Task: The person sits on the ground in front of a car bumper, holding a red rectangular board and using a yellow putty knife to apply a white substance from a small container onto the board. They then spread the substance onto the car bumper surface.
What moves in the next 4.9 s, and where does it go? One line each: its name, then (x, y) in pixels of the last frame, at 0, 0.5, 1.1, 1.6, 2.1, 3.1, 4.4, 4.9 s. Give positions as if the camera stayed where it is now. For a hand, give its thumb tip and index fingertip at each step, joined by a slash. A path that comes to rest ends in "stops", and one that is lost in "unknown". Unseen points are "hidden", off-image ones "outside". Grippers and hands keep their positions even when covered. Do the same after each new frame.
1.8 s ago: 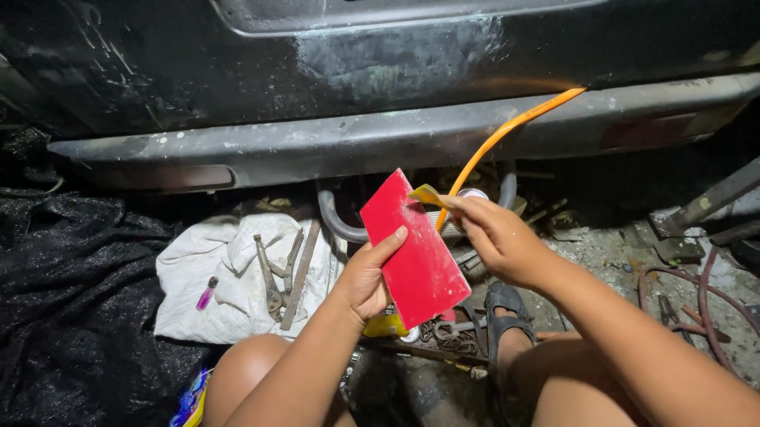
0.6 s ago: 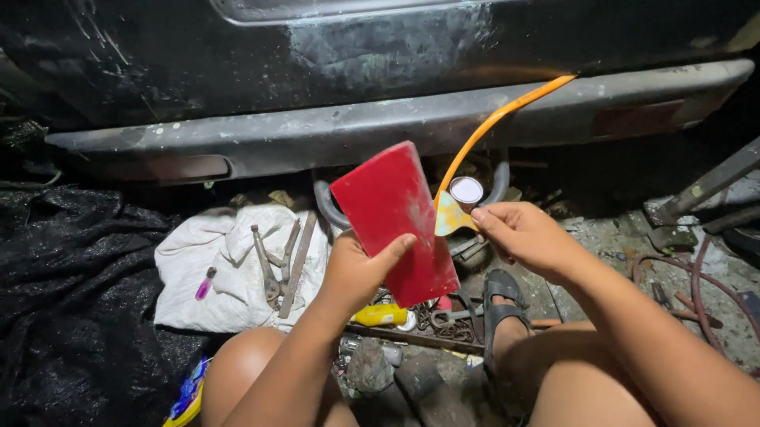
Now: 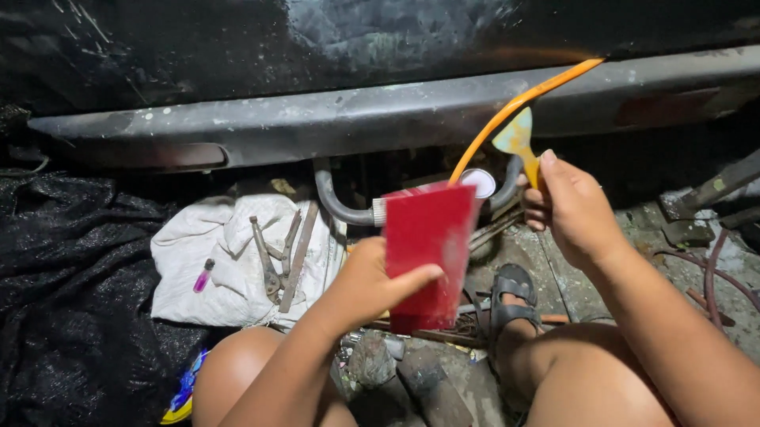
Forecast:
red rectangular board: (427, 254) (364, 205) (379, 189) (362, 178) (361, 175) (358, 179) (359, 186) (449, 259)
yellow putty knife: (522, 147) (459, 164) (459, 104) (441, 96) (424, 95) (387, 105) (474, 211) (497, 222)
left hand: (435, 275)/(426, 272) (362, 200)/(355, 201) (386, 191)/(378, 190) (375, 181)/(369, 182) (373, 179)/(369, 182) (369, 183)/(364, 186) (372, 182)/(368, 190) (466, 268)/(450, 261)
right hand: (538, 153)/(520, 181) (479, 186)/(462, 184) (462, 127)/(449, 124) (437, 124)/(431, 120) (423, 126)/(417, 124) (391, 136)/(392, 139) (489, 215)/(494, 234) (515, 223)/(515, 244)

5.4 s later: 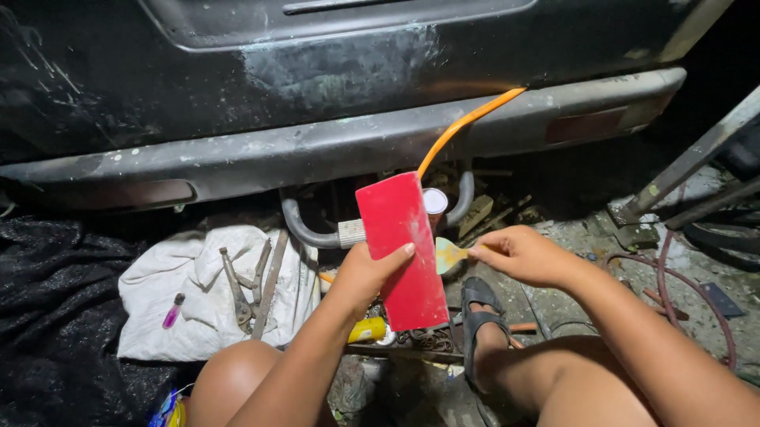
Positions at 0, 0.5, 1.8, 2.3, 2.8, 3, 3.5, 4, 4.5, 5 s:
red rectangular board: (401, 251) (371, 227) (325, 211) (323, 202) (323, 204) (322, 203) (327, 202) stops
yellow putty knife: (456, 254) (451, 132) (464, 37) (471, 37) (466, 38) (464, 38) (460, 38) (453, 39) stops
left hand: (419, 244)/(408, 246) (375, 213)/(372, 213) (330, 204)/(334, 214) (331, 201)/(334, 210) (332, 202)/(333, 211) (332, 201)/(334, 211) (337, 200)/(338, 209) stops
right hand: (478, 248)/(472, 257) (471, 130)/(470, 133) (463, 38)/(483, 43) (475, 36)/(493, 40) (470, 36)/(488, 41) (468, 37)/(485, 40) (465, 37)/(480, 46) (458, 37)/(475, 48) (455, 38)/(471, 48) (452, 38)/(471, 53)

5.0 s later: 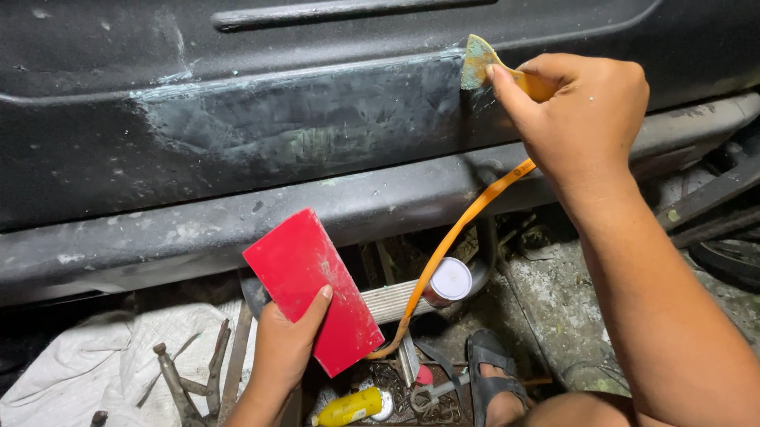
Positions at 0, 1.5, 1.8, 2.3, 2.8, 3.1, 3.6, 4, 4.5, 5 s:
red rectangular board: (313, 292) (311, 294) (312, 294) (311, 295) (309, 295) (302, 294) (291, 311) (322, 351) (361, 415) outside
yellow putty knife: (489, 68) (463, 68) (457, 68) (453, 69) (419, 75) (356, 127) (329, 236) (354, 301) (487, 357) outside
left hand: (327, 291)/(330, 295) (325, 294)/(328, 299) (325, 294)/(328, 299) (326, 294)/(328, 297) (322, 294)/(325, 300) (315, 292)/(316, 299) (294, 296)/(288, 290) (318, 334)/(315, 329) (380, 420)/(368, 404) outside/(425, 424)
right hand: (498, 67)/(524, 90) (472, 70)/(506, 103) (465, 70)/(497, 100) (460, 71)/(489, 98) (424, 77)/(458, 108) (360, 131)/(393, 144) (350, 235)/(361, 238) (380, 303)/(383, 300) (514, 373)/(513, 344) outside

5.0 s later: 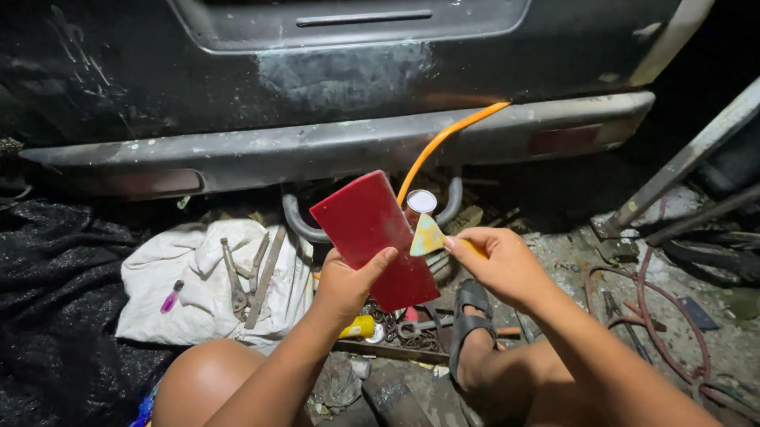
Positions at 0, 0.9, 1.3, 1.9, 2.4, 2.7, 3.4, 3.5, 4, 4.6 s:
red rectangular board: (374, 242) (394, 276) (362, 240) (259, 214) (351, 284) (364, 298) (317, 215) (316, 215) (296, 194) (318, 185)
yellow putty knife: (438, 240) (429, 240) (460, 227) (561, 167) (412, 306) (396, 218) (412, 249) (395, 265) (381, 234) (434, 77)
left hand: (402, 250)/(387, 245) (404, 258)/(400, 257) (363, 226)/(359, 228) (269, 223)/(256, 215) (350, 296)/(348, 288) (356, 307)/(362, 297) (321, 242)/(327, 248) (321, 246)/(318, 258) (318, 219)/(316, 228) (312, 194)/(318, 193)
right hand: (448, 244)/(443, 255) (462, 253)/(444, 230) (483, 241)/(473, 233) (569, 185)/(549, 195) (442, 295)/(442, 303) (426, 217)/(414, 218) (433, 246)/(441, 256) (429, 241)/(428, 253) (414, 215)/(416, 233) (451, 105)/(442, 113)

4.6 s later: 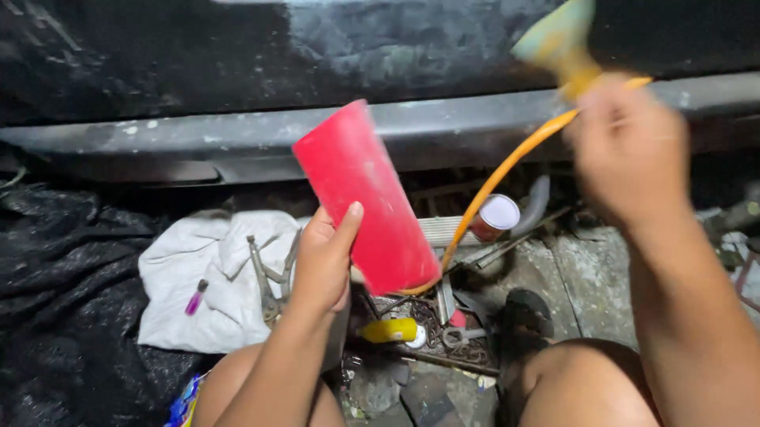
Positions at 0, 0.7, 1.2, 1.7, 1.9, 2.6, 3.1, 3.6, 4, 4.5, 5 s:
red rectangular board: (367, 199) (391, 225) (392, 239) (410, 267) (434, 281) (479, 319) (463, 314) (427, 313) (422, 327) (428, 312) (435, 291)
yellow putty knife: (566, 52) (435, 176) (449, 263) (494, 287) (513, 284) (573, 224) (525, 252) (481, 276) (488, 216) (447, 271) (437, 303)
left hand: (360, 214)/(366, 209) (377, 226)/(383, 218) (394, 250)/(388, 251) (414, 258)/(415, 268) (433, 267)/(432, 292) (488, 293)/(492, 294) (467, 292)/(472, 286) (429, 292)/(443, 286) (426, 295)/(435, 310) (426, 288)/(434, 322) (436, 270)/(442, 302)
right hand: (588, 102)/(567, 111) (482, 194)/(465, 194) (492, 272)/(498, 286) (519, 284)/(541, 303) (537, 282)/(571, 309) (598, 245)/(591, 281) (556, 274)/(559, 298) (509, 301)/(521, 320) (513, 252)/(508, 269) (477, 284)/(488, 300) (467, 314)/(477, 326)

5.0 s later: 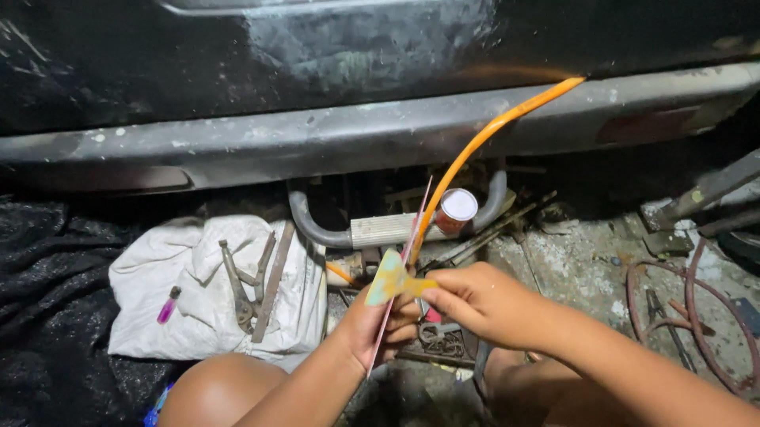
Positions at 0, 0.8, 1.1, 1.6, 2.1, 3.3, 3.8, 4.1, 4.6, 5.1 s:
red rectangular board: (400, 275) (334, 216) (337, 225) (325, 234) (358, 256) (405, 281) (409, 262) (410, 254) (378, 231) (337, 221)
yellow putty knife: (400, 283) (456, 243) (458, 246) (465, 258) (450, 262) (455, 164) (428, 184) (435, 181) (460, 186) (433, 234)
left hand: (401, 255)/(407, 285) (354, 237)/(354, 220) (359, 242)/(359, 228) (348, 258)/(348, 240) (378, 289)/(372, 269) (397, 290)/(410, 276) (390, 262)/(412, 245) (392, 252)/(415, 235) (369, 228)/(377, 220) (359, 237)/(352, 229)
right hand: (427, 291)/(438, 303) (482, 250)/(522, 269) (488, 250)/(513, 285) (492, 262)/(525, 295) (477, 266)/(513, 302) (477, 199)/(470, 198) (468, 205)/(440, 177) (475, 201)/(449, 174) (489, 199)/(475, 199) (467, 242)/(472, 266)

